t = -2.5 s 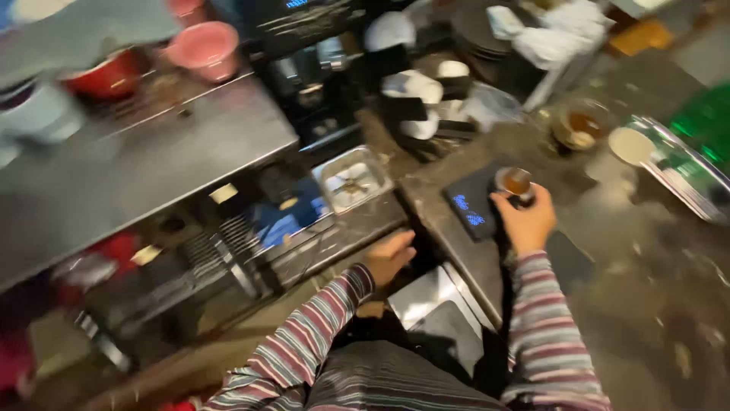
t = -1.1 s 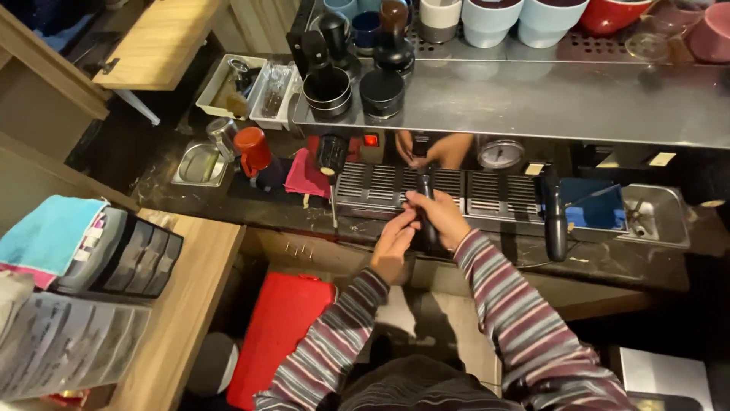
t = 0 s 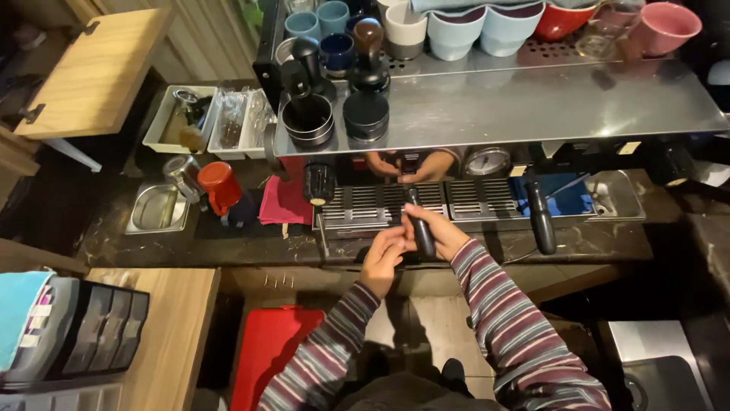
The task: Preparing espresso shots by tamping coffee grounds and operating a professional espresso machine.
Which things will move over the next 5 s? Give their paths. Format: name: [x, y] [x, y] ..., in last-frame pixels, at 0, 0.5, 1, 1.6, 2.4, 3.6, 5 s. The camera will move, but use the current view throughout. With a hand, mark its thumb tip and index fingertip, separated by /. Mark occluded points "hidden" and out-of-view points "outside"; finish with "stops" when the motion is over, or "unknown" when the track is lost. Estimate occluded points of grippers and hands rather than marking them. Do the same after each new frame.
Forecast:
portafilter with black handle: [417, 219] [376, 213] [347, 197] [461, 270] [601, 296] [615, 206] [588, 315]
left hand: [401, 242]/[403, 226] [371, 261]/[352, 236] [362, 286]/[364, 258] [438, 318]/[425, 287] [487, 333]/[489, 331] [454, 336]/[458, 329] [608, 351]/[602, 352]
right hand: [398, 207]/[402, 222] [365, 198]/[365, 217] [340, 188]/[344, 185] [425, 320]/[423, 305] [557, 337]/[548, 333] [598, 230]/[604, 229] [549, 367]/[542, 351]

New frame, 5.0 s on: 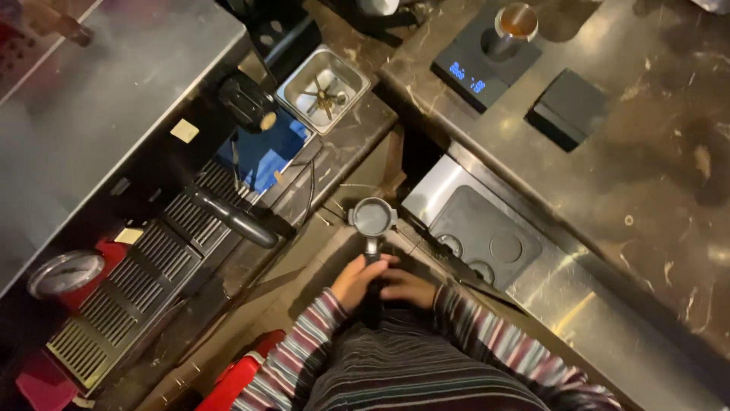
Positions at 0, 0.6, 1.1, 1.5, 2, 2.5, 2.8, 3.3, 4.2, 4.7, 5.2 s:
portafilter with black handle: [372, 228] [343, 268] [348, 267] [361, 270] [366, 277] [366, 277] [370, 279] [378, 295] [368, 285] [369, 278] [350, 281]
brown cloth: hidden [381, 223] [397, 248] [401, 279] [379, 264] [382, 269] [389, 284] [389, 291] [385, 292] [390, 294] [393, 278]
left hand: [391, 258]/[395, 254] [340, 303]/[341, 308] [347, 299]/[346, 308] [353, 302]/[346, 315] [368, 312]/[364, 321] [360, 312]/[353, 321] [365, 309]/[356, 314] [363, 325]/[352, 329] [369, 315]/[363, 310] [373, 305]/[361, 297] [347, 311]/[328, 333]
right hand: [379, 291]/[377, 271] [372, 216]/[374, 218] [383, 258]/[390, 241] [406, 290]/[402, 279] [377, 281]/[383, 283] [383, 285]/[386, 283] [385, 300]/[385, 289] [394, 319]/[407, 307] [381, 301]/[378, 279] [390, 294]/[400, 286] [454, 164]/[448, 166]

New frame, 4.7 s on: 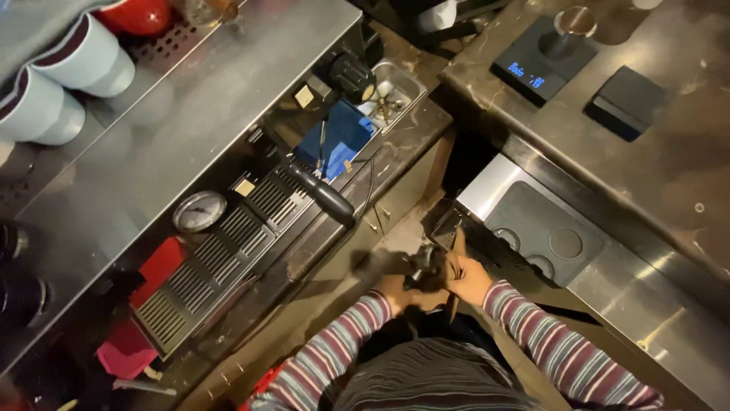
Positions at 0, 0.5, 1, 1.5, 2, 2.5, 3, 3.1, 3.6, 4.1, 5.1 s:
portafilter with black handle: [423, 266] [409, 263] [419, 250] [428, 223] [437, 211] [430, 219] [434, 253] [430, 254] [432, 246] [433, 236] [419, 235]
steel dosing cup: [571, 30] [571, 30] [569, 27] [489, 191] [469, 209] [472, 189] [465, 212] [462, 213] [462, 207] [461, 198] [417, 82]
brown cloth: [453, 268] [446, 221] stops
left hand: [428, 290]/[414, 286] [406, 291]/[388, 310] [421, 282]/[408, 292] [431, 254]/[417, 277] [422, 238]/[403, 229] [442, 235]/[430, 253] [432, 265]/[427, 289] [422, 263]/[416, 283] [428, 260]/[421, 282] [426, 249]/[421, 269] [412, 257]/[410, 293]
right hand: [442, 286]/[451, 279] [512, 151]/[506, 153] [548, 45]/[578, 24] [476, 212]/[492, 180] [450, 229]/[463, 193] [450, 213]/[474, 162] [462, 235]/[443, 209] [458, 237]/[440, 206] [461, 230]/[439, 205] [461, 225]/[439, 193] [427, 91]/[434, 71]

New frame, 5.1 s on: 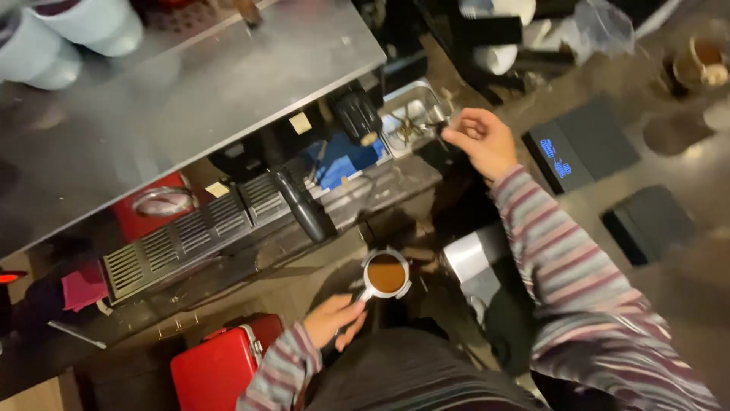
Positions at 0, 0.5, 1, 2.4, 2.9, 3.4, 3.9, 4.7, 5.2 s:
portafilter with black handle: [381, 281] hidden hidden [429, 324] [438, 343] [449, 347] [458, 345] [435, 328] [319, 343]
steel dosing cup: [438, 123] [394, 48] hidden hidden hidden hidden hidden hidden hidden
right hand: [445, 135]/[460, 116] [383, 56]/[397, 36] [431, 135]/[422, 132] [442, 327]/[433, 288] [503, 357]/[463, 305] [520, 370]/[474, 311] [509, 334]/[473, 305] [516, 301]/[473, 273] [311, 295]/[303, 302]

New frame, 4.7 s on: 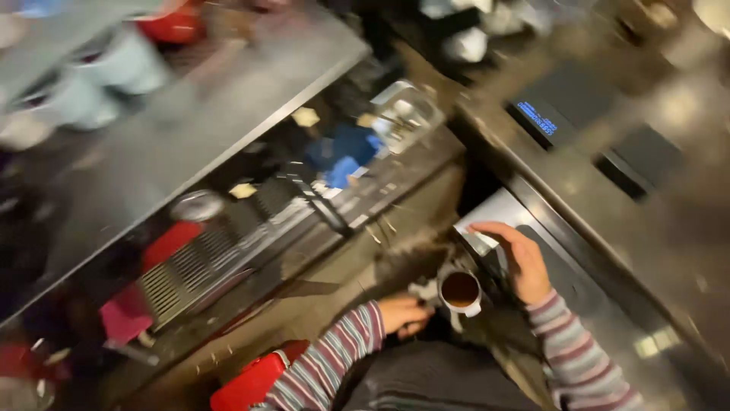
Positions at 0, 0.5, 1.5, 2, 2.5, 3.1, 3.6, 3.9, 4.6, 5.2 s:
portafilter with black handle: [453, 295] [345, 325] [287, 366] [404, 331] [464, 316] [423, 308] [273, 369] [259, 382] [382, 335] [464, 318]
round black coffee distributor: [21, 257] [21, 257] [98, 284] [463, 277] [524, 260] hidden hidden hidden [532, 257] [532, 257]
tamper with wooden handle: [5, 205] [5, 205] [5, 205] [5, 205] [5, 205] [5, 205] [5, 205] outside [552, 303] [576, 296]
left hand: [433, 311]/[419, 328] [343, 350]/[348, 384] [277, 392]/outside [386, 346]/[375, 363] [450, 326]/[439, 343] [409, 330]/[406, 345] [272, 391]/outside [255, 406]/outside [367, 352]/[352, 374] [447, 329]/[434, 347]
right hand: [515, 238]/[474, 228] [330, 274]/[324, 285] [111, 327]/[74, 273] [442, 298]/[466, 256] [508, 273]/[534, 245] [402, 228]/[414, 191] [10, 227]/[54, 177] outside [545, 307]/[568, 289] [563, 302]/[582, 286]

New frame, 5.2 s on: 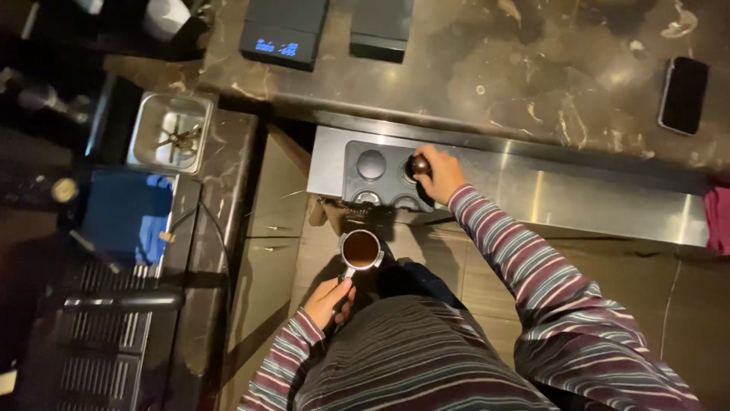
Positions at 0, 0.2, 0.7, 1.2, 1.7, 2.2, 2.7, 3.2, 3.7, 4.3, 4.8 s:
portafilter with black handle: [357, 258] [363, 247] [357, 228] [356, 227] [358, 229] [356, 231] [352, 230] [348, 224] stops
left hand: [351, 279]/[354, 301] [358, 268]/[356, 293] [354, 248]/[357, 270] [355, 245]/[358, 266] [356, 248]/[358, 270] [353, 250]/[356, 270] [350, 249]/[352, 270] [347, 244]/[351, 265] [344, 241]/[349, 264] [345, 240]/[351, 260] [349, 239]/[355, 258]
right hand: [416, 179]/[417, 156] [419, 182]/[415, 154] [644, 92]/[646, 100] [640, 79]/[640, 86] [393, 167]/[395, 164] [417, 175]/[404, 173] outside [709, 123]/[719, 102] [702, 88]/[704, 64] [685, 139]/[694, 109] [667, 131]/[679, 103]

